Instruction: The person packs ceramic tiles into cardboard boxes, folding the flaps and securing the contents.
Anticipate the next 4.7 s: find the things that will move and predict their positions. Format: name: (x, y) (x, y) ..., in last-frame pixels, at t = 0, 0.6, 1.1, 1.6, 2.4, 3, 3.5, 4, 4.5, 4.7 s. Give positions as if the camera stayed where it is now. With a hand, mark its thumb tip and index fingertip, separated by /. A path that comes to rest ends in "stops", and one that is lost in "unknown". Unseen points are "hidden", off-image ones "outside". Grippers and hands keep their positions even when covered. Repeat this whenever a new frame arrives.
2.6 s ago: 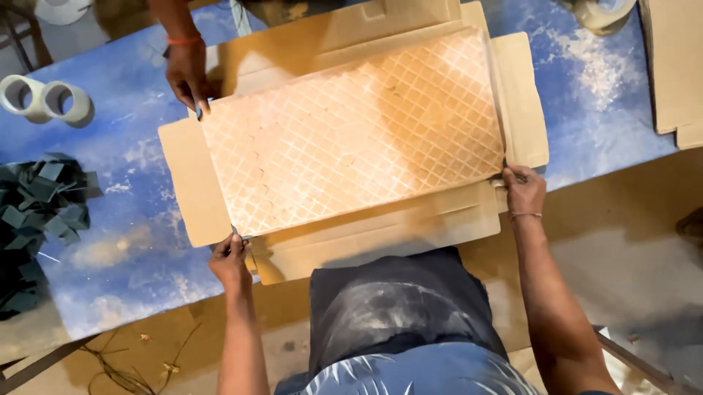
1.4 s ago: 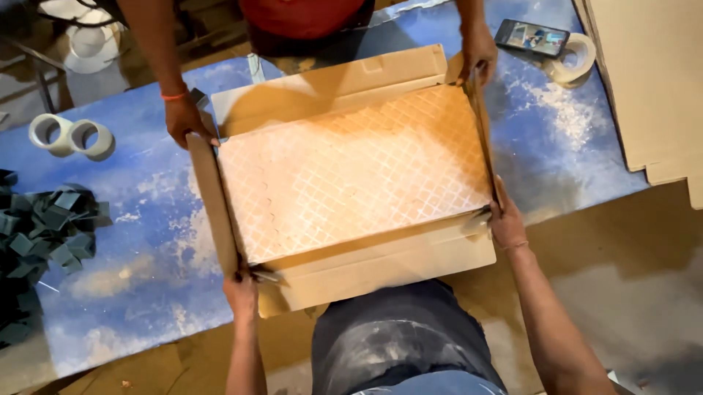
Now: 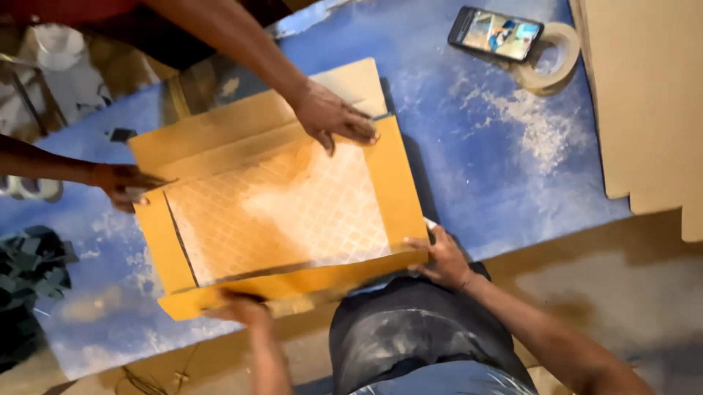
yellow cardboard box: (280, 203) (271, 240) (287, 229) (275, 147) hidden hidden hidden hidden hidden hidden
stack of ceramic tiles: (280, 212) (271, 239) (284, 229) (273, 145) hidden hidden hidden hidden hidden hidden
yellow cardboard box: (650, 99) (653, 82) (672, 33) (675, 162) (291, 187) (311, 206) (347, 199) (285, 206) (277, 174) (277, 174)
left hand: (217, 299)/(206, 297) (252, 286)/(229, 309) (262, 277)/(237, 301) (254, 235)/(225, 226) (285, 283)/(278, 237) (254, 198)/(244, 175) (234, 199)/(234, 176) (204, 294)/(205, 284) (103, 236)/(93, 229) (104, 229)/(95, 218)
right hand: (411, 267)/(405, 239) (556, 102)/(624, 74) (633, 49)/(637, 50) (634, 185)/(650, 154) (361, 289)/(333, 278) (324, 270)/(336, 298) (372, 271)/(389, 271) (330, 222)/(347, 234) (144, 314)/(153, 297) (157, 300)/(166, 283)

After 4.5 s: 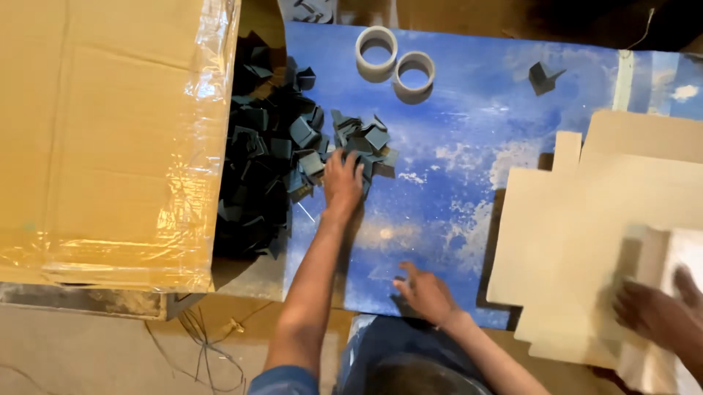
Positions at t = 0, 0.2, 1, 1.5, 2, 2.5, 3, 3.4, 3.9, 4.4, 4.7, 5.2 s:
yellow cardboard box: (626, 236) (626, 236) (626, 236) (626, 236) (626, 236) (626, 236) (626, 236) (626, 236) (626, 236) (626, 236) (636, 223) (640, 228)
dark plastic corner protector: hidden hidden (464, 276) (458, 289) (520, 333) (589, 333) outside outside (699, 310) (697, 309) hidden hidden
dark plastic corner protector: hidden hidden (368, 169) (337, 162) (433, 364) (516, 379) (447, 268) (475, 252) (467, 249) (451, 246) (458, 232) (458, 232)
left hand: (361, 167)/(355, 152) (346, 156)/(349, 139) (374, 178)/(362, 152) (345, 175)/(336, 152) (412, 367)/(455, 365) (494, 372)/(517, 362) (442, 257)/(435, 257) (467, 234)/(457, 237) (456, 238)/(449, 228) (441, 239)/(433, 228) (457, 234)/(405, 208) (458, 233)/(443, 230)
right hand: (396, 283)/(401, 265) (423, 275)/(430, 260) (475, 267)/(473, 260) (470, 285)/(466, 278) (532, 331)/(527, 323) (600, 335)/(595, 328) outside outside outside/(701, 303) (700, 312)/(695, 308) (695, 307)/(696, 303) outside

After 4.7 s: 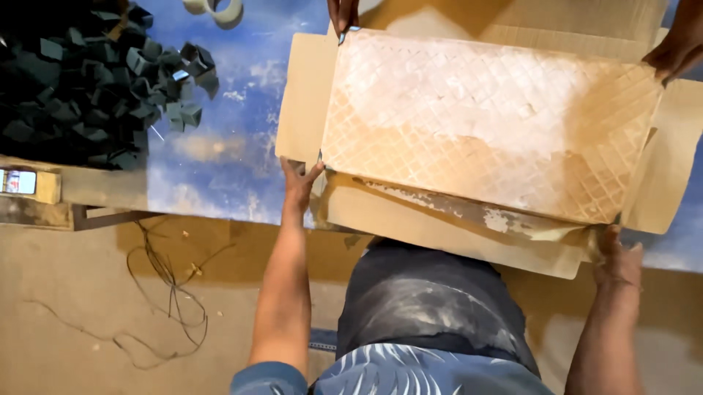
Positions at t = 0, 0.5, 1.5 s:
left hand: (322, 165)/(285, 149) (326, 165)/(317, 165) (332, 190)/(320, 150)
right hand: (611, 227)/(626, 226) (616, 234)/(631, 231) (591, 233)/(640, 197)

